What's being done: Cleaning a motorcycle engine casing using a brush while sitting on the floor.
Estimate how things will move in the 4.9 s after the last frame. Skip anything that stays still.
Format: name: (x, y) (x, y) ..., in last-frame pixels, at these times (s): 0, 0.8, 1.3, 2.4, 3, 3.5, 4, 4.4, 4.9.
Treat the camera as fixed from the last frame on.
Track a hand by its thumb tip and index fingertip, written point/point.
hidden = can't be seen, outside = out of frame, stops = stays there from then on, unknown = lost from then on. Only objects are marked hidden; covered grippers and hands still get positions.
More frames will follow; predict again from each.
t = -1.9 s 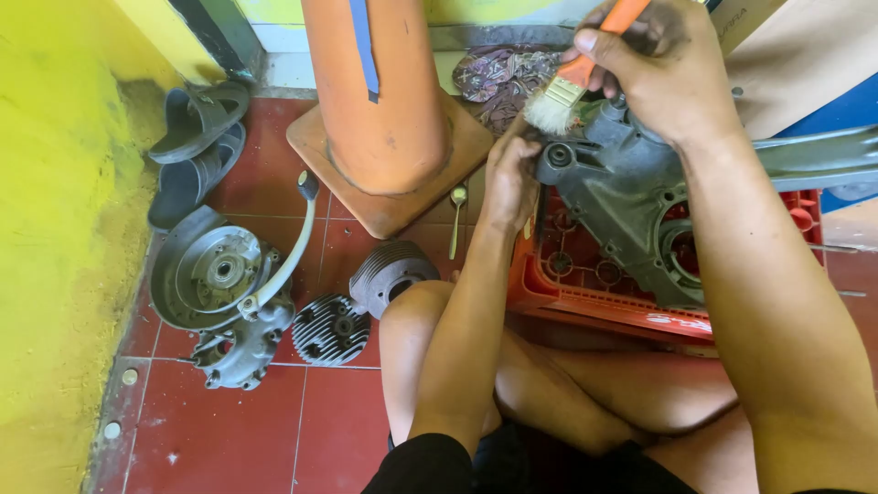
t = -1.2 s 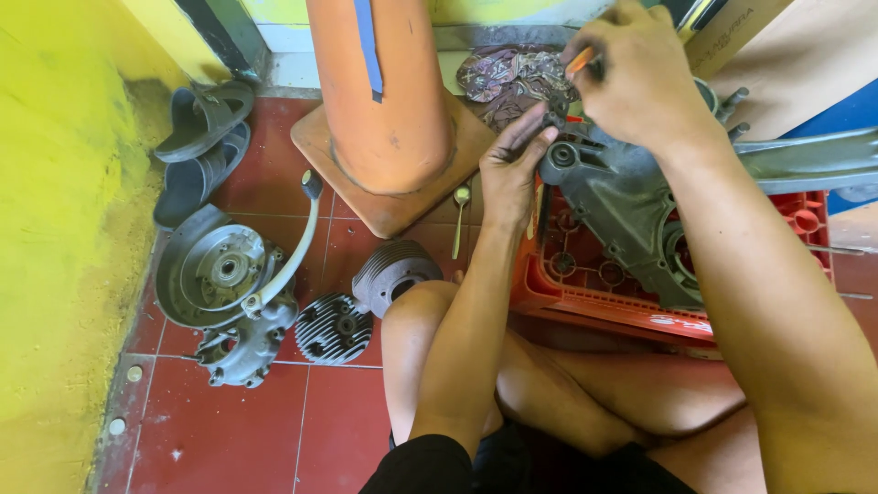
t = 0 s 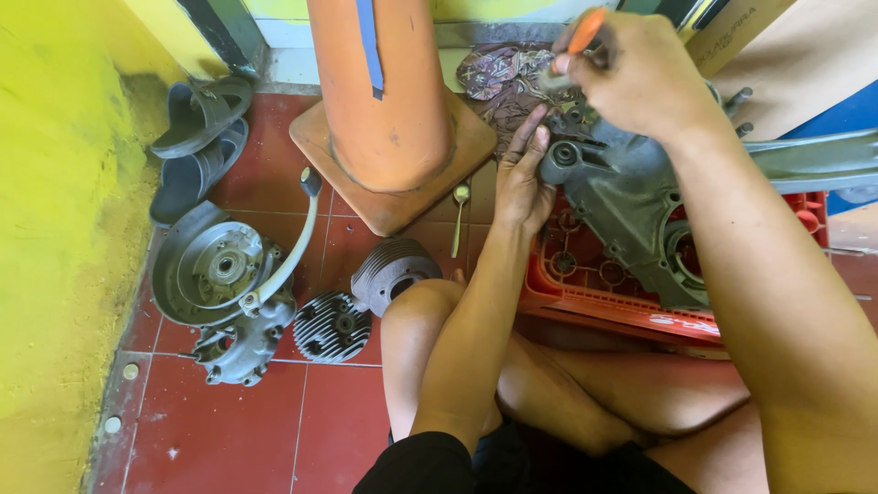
orange-handled paintbrush: (571, 52) (562, 56) (573, 53) (568, 75) (590, 80) (691, 111) (703, 226) (777, 123) (855, 211)
grey engine casing with long arm: (650, 185) (650, 184) (652, 184) (651, 184) (652, 180) (648, 179) (679, 170) (693, 177) (699, 169)
left hand: (541, 136)/(541, 108) (538, 135)/(538, 118) (535, 125)/(545, 126) (547, 106)/(547, 84) (525, 110)/(542, 112) (550, 120)/(543, 108) (624, 136)/(595, 70) (626, 139)/(601, 82) (626, 142)/(601, 83)
right hand: (570, 63)/(564, 51) (562, 64)/(552, 49) (558, 73)/(558, 52) (555, 81)/(554, 62) (572, 70)/(564, 49) (677, 112)/(692, 92) (692, 229)/(716, 217) (776, 102)/(779, 118) (820, 189)/(855, 199)

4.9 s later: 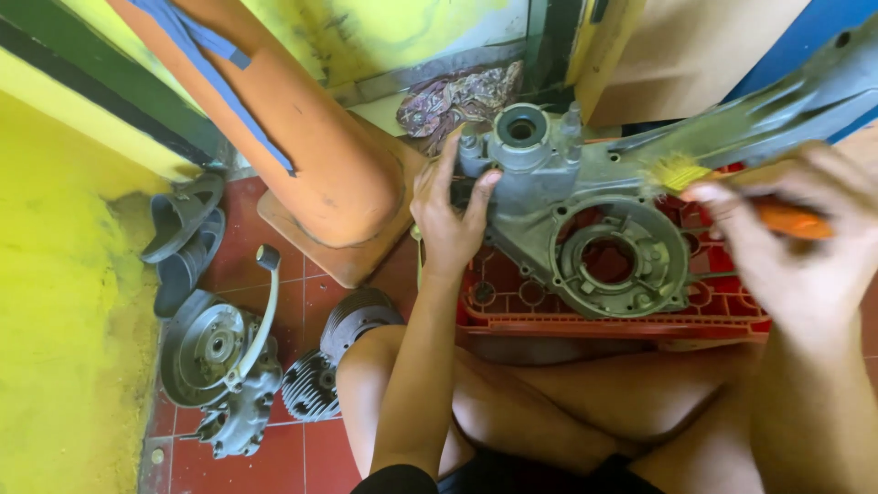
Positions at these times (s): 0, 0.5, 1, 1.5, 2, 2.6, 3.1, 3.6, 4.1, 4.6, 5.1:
orange-handled paintbrush: (727, 200) (671, 167) (657, 179) (594, 221) (576, 246) (551, 228) (524, 247) (522, 251) (524, 244) (610, 218) (588, 226)
left hand: (503, 174)/(459, 130) (498, 176)/(461, 130) (497, 176)/(461, 129) (494, 175)/(458, 129) (500, 179)/(462, 129) (482, 180)/(459, 128) (471, 175)/(461, 129) (471, 175)/(459, 129) (470, 174)/(458, 129) (477, 174)/(461, 126) (469, 187)/(461, 128)
right hand: (689, 185)/(724, 188) (656, 161)/(688, 153) (640, 175)/(668, 160) (575, 233)/(588, 214) (565, 238)/(573, 231) (543, 250)/(535, 234) (520, 257)/(511, 242) (520, 267)/(498, 232) (522, 257)/(508, 234) (597, 221)/(600, 207) (582, 236)/(580, 226)

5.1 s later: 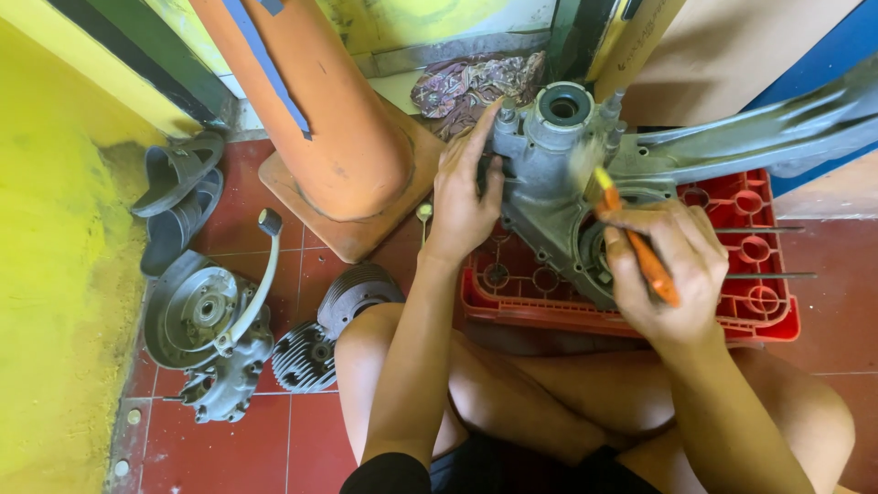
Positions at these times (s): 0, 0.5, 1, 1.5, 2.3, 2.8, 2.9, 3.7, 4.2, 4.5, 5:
orange-handled paintbrush: (620, 220) (688, 195) (765, 242) (745, 224) (715, 261) (714, 253) (687, 237) (668, 266) (678, 234) (733, 262) (779, 241)
right hand: (612, 229)/(613, 218) (672, 195)/(690, 186) (749, 238)/(756, 233) (713, 207)/(737, 207) (691, 247)/(700, 257) (678, 230)/(699, 232) (659, 242)/(683, 221) (648, 281)/(656, 255) (667, 240)/(674, 223) (733, 258)/(717, 251) (755, 234)/(764, 230)

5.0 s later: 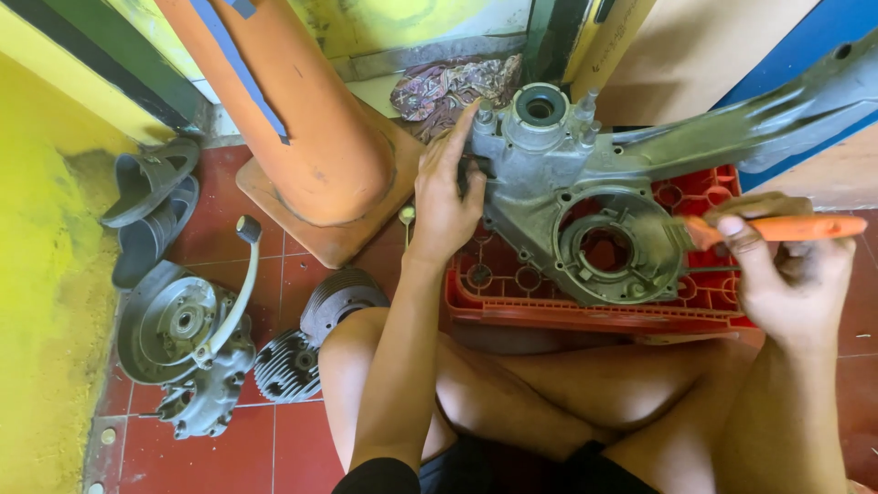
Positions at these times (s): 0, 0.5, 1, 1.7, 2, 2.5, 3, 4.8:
orange-handled paintbrush: (748, 231) (659, 227) (629, 243) (702, 202) (706, 206) (659, 164) (756, 125) hidden
right hand: (725, 225)/(733, 221) (645, 226)/(652, 212) (613, 249)/(620, 233) (688, 210)/(704, 187) (693, 212)/(706, 194) (652, 171)/(654, 150) (750, 133)/(748, 114) unknown

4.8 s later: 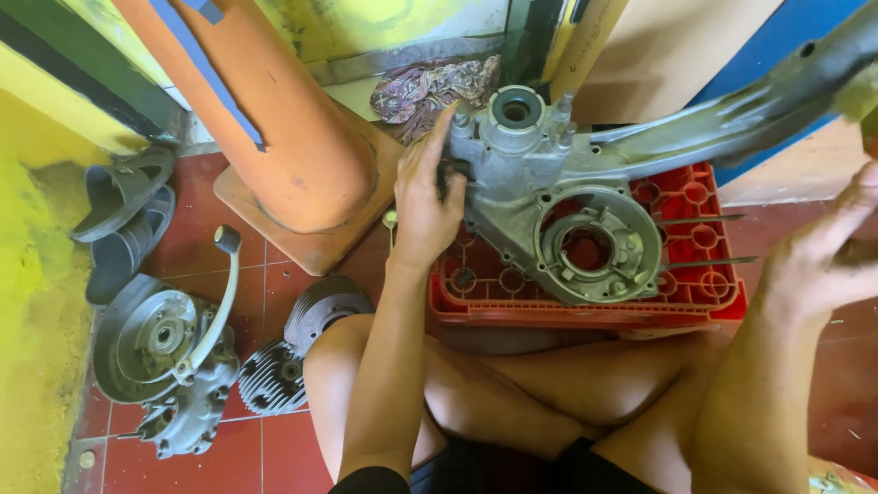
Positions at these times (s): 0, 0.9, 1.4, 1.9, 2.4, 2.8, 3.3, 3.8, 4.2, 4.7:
orange-handled paintbrush: hidden (768, 172) (825, 154) (767, 154) (672, 159) (871, 111) (772, 57) (812, 188) (776, 222) (777, 220)
left hand: (454, 182)/(451, 110) (449, 182)/(446, 113) (450, 184)/(448, 115) (452, 183)/(450, 115) (453, 182)/(449, 115) (459, 190)/(459, 120) (459, 189)/(456, 120) (456, 188)/(444, 123) (450, 181)/(439, 165) (438, 188)/(427, 176)

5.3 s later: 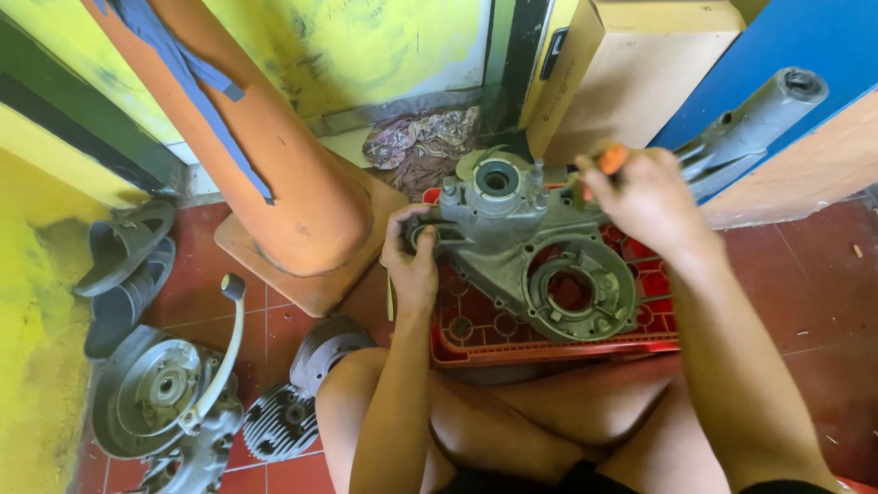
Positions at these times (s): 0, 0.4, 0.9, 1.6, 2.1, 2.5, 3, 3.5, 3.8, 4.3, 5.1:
orange-handled paintbrush: (601, 167) (583, 173) (636, 225) (596, 275) (621, 250) (584, 291) (586, 283) (580, 302) (595, 288) (558, 263) (608, 239)
right hand: (592, 156)/(598, 173) (569, 174)/(587, 188) (612, 211)/(618, 220) (586, 270)/(586, 272) (605, 252)/(617, 258) (555, 291)/(571, 305) (560, 272)/(571, 292) (555, 299)/(561, 313) (584, 288)/(579, 281) (547, 274)/(546, 260) (581, 230)/(592, 218)

